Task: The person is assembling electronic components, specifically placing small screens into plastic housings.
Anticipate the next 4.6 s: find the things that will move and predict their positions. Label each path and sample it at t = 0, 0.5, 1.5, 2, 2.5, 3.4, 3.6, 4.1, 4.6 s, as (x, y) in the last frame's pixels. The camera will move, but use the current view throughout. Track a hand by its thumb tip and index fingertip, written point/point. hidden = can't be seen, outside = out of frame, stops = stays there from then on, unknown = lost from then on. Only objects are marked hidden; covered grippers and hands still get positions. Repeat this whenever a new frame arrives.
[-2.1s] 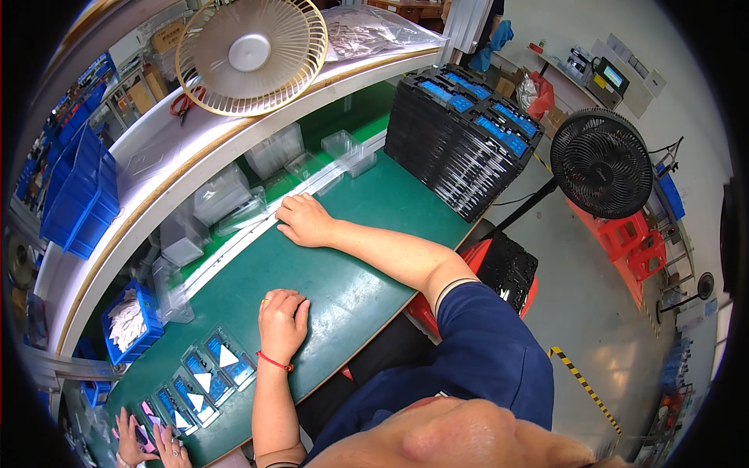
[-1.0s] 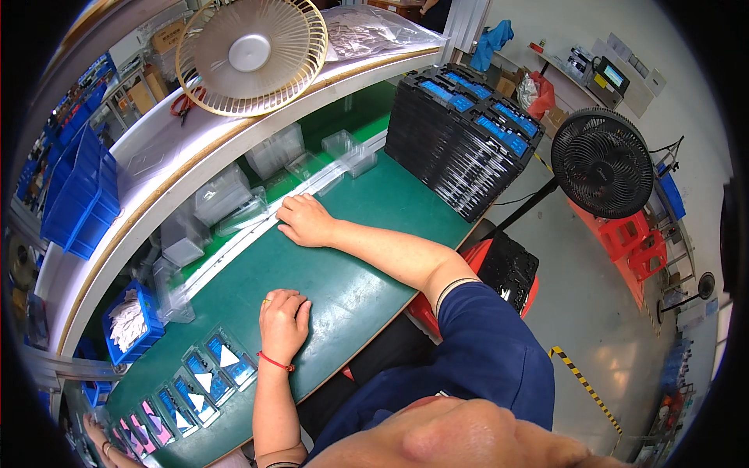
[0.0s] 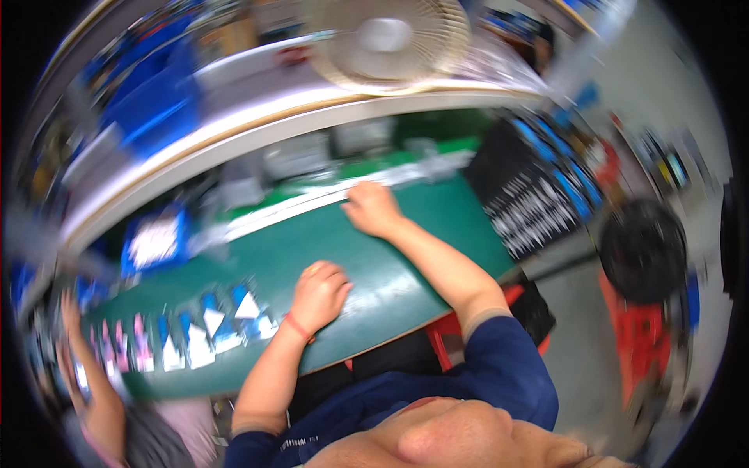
left hand: (348, 288)/(344, 285) (370, 276)/(360, 269) (370, 272)/(360, 263) (371, 270)/(361, 260) (368, 280)/(359, 274) (355, 288)/(351, 286) stops
right hand: (346, 208)/(353, 202) (448, 146)/(468, 134) (438, 157)/(453, 137) (429, 150)/(451, 136) (427, 155)/(444, 141) unknown

